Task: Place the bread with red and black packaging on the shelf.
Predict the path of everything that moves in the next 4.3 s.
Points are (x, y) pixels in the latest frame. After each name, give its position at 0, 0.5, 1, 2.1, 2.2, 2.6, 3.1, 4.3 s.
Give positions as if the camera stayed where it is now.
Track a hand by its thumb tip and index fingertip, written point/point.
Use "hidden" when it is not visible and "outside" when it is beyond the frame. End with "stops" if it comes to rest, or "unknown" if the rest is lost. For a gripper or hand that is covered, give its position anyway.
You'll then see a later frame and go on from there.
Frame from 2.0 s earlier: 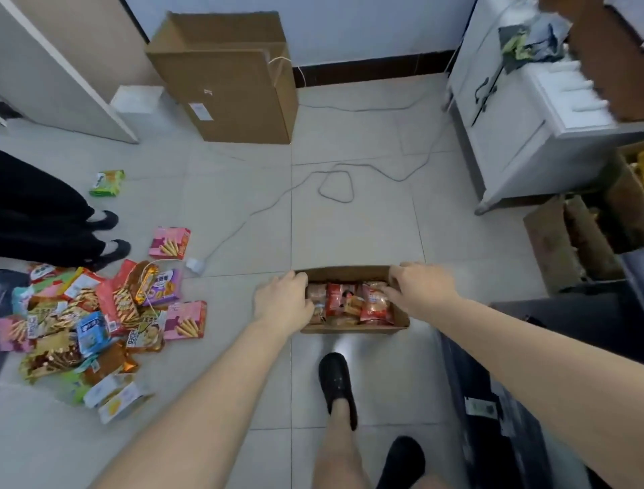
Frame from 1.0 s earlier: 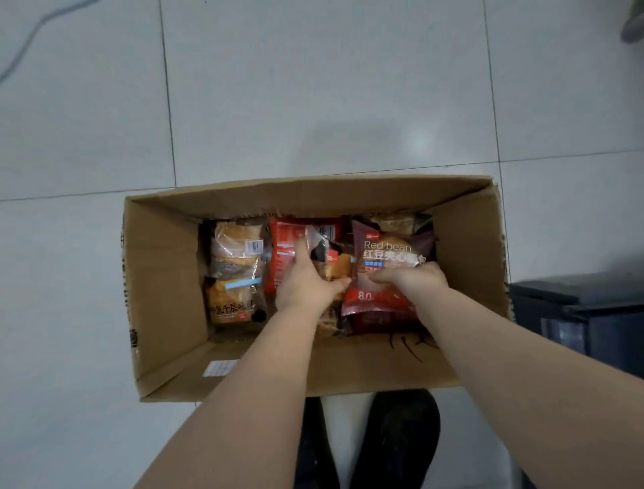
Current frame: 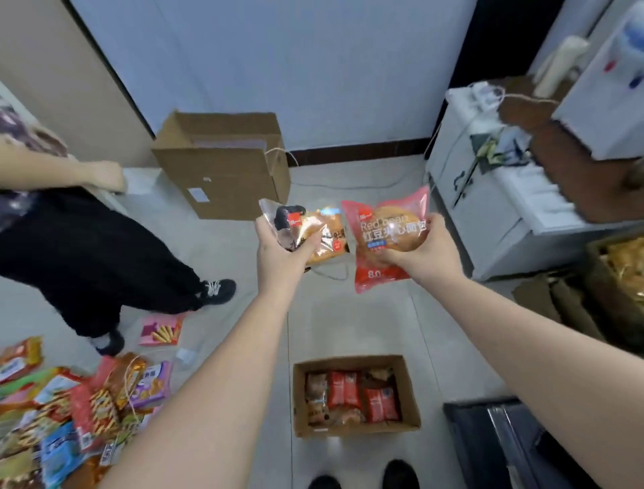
toast bread in clear and black wrapper: (310, 233) outside hidden hidden hidden hidden hidden hidden
red bean bun in red wrapper: (387, 236) outside hidden hidden hidden hidden hidden hidden
left hand: (320, 233)/(284, 220) (577, 7)/outside unknown

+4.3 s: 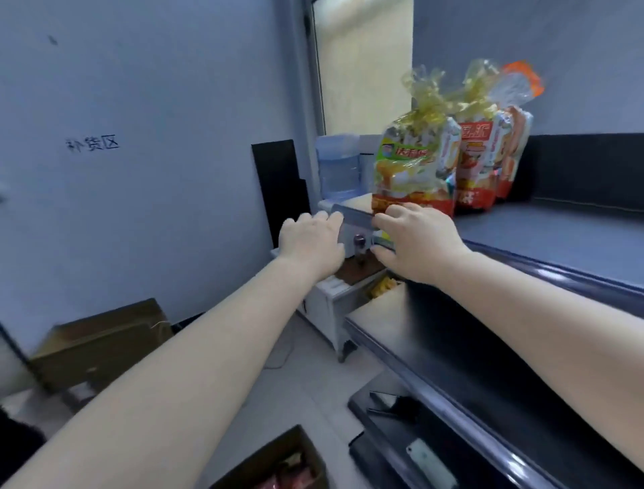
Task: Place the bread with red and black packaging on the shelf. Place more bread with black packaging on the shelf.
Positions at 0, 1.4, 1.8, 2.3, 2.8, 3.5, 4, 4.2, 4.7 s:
toast bread in clear and black wrapper: hidden (253, 480) outside outside (199, 354) (218, 226) (335, 187) (420, 188) outside
toast bread in clear and black wrapper: hidden (264, 449) (284, 470) (271, 467) (225, 337) (221, 217) (287, 177) (379, 177) outside
left hand: (344, 238)/(336, 219) (242, 483)/(236, 479) outside outside (201, 352)/(191, 357) (214, 223)/(215, 227) (320, 180)/(330, 190) (404, 180)/(411, 189) outside
right hand: (366, 235)/(368, 212) (266, 453)/(270, 444) (285, 482)/(287, 462) (272, 470)/(275, 464) (222, 336)/(230, 332) (235, 215)/(247, 210) (351, 175)/(365, 166) (454, 175)/(487, 164) outside

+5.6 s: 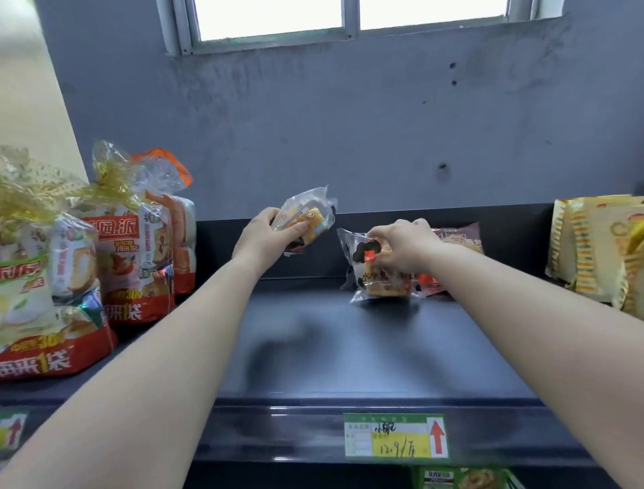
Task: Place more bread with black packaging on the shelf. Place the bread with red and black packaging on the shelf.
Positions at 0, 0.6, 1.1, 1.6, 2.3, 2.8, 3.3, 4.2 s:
toast bread in clear and black wrapper: (306, 219) (382, 207) (395, 278) (391, 284) stops
left hand: (306, 221)/(293, 222) (372, 198)/(373, 221) (387, 236)/(370, 259) (327, 256)/(310, 255) outside unknown
right hand: (371, 255)/(366, 235) (384, 217)/(415, 168) (396, 272)/(424, 266) (389, 260)/(399, 238) outside outside outside outside

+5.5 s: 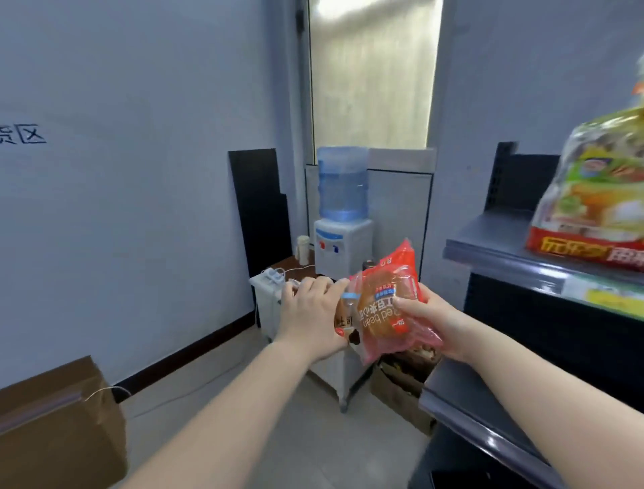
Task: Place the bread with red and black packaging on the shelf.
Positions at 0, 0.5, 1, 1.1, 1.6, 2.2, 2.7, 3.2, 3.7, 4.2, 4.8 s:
toast bread in clear and black wrapper: (347, 311) outside hidden hidden outside outside outside outside outside outside hidden
red bean bun in red wrapper: (389, 302) outside hidden hidden hidden hidden hidden hidden hidden hidden hidden
left hand: (354, 322)/(348, 273) outside unknown
right hand: (379, 306)/(381, 285) outside unknown

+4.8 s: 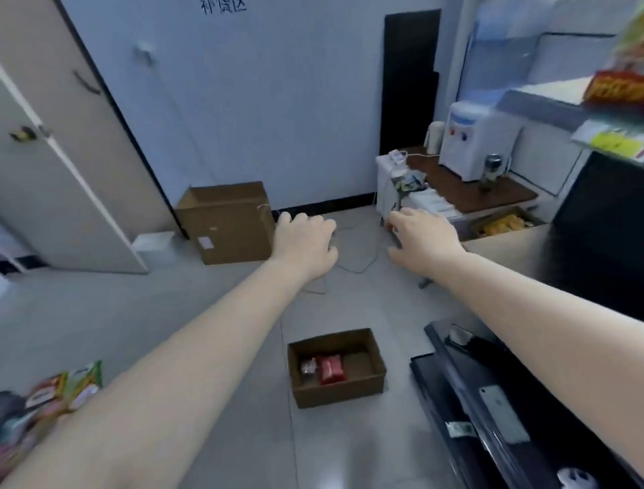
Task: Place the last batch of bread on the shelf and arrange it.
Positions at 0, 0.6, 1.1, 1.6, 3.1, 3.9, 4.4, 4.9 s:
toast bread in clear and black wrapper: (308, 367) (308, 367) (308, 367) (311, 372) (408, 104) hidden hidden hidden
red bean bun in red wrapper: (331, 369) (331, 369) (331, 369) (330, 370) (435, 104) hidden hidden hidden
left hand: (337, 241)/(330, 228) (293, 306)/(290, 302) (310, 369)/(307, 360) (305, 383)/(307, 367) (387, 110)/(410, 84) unknown
right hand: (388, 243)/(390, 224) (337, 291)/(338, 289) (330, 362)/(333, 357) (337, 374)/(341, 374) (449, 69)/(460, 77) unknown

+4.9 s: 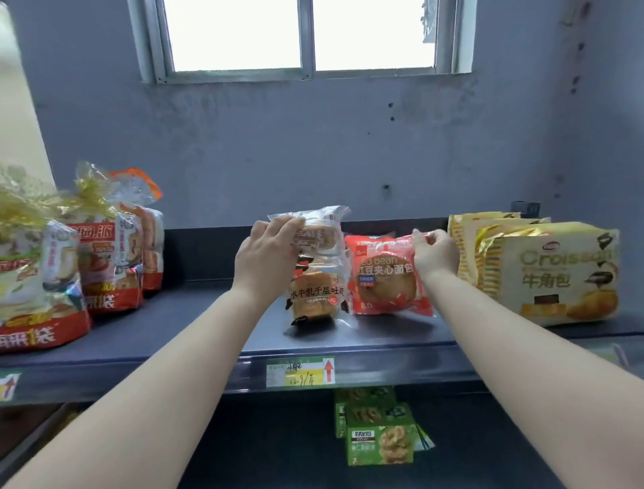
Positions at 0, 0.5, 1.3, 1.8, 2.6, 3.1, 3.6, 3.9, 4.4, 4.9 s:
toast bread in clear and black wrapper: (315, 233) (334, 232) (319, 302) (313, 302) (308, 309) stops
yellow croissant bag: (551, 275) (551, 275) (551, 275) (551, 275) (551, 275) (551, 275) (574, 273) stops
left hand: (290, 242)/(297, 211) (320, 238)/(325, 210) (304, 299)/(291, 300) (302, 270)/(273, 246) (477, 239)/(463, 226) (477, 222)/(468, 223) (513, 226)/(501, 231) (485, 194)/(470, 202) (505, 205)/(482, 209) (508, 206)/(479, 214)
right hand: (417, 228)/(416, 243) (330, 249)/(345, 215) (316, 303)/(340, 282) (323, 296)/(356, 265) (541, 227)/(546, 209) (618, 200)/(596, 200) (615, 217)/(595, 218) (614, 181)/(580, 190) (526, 218)/(505, 210) (516, 218)/(508, 221)

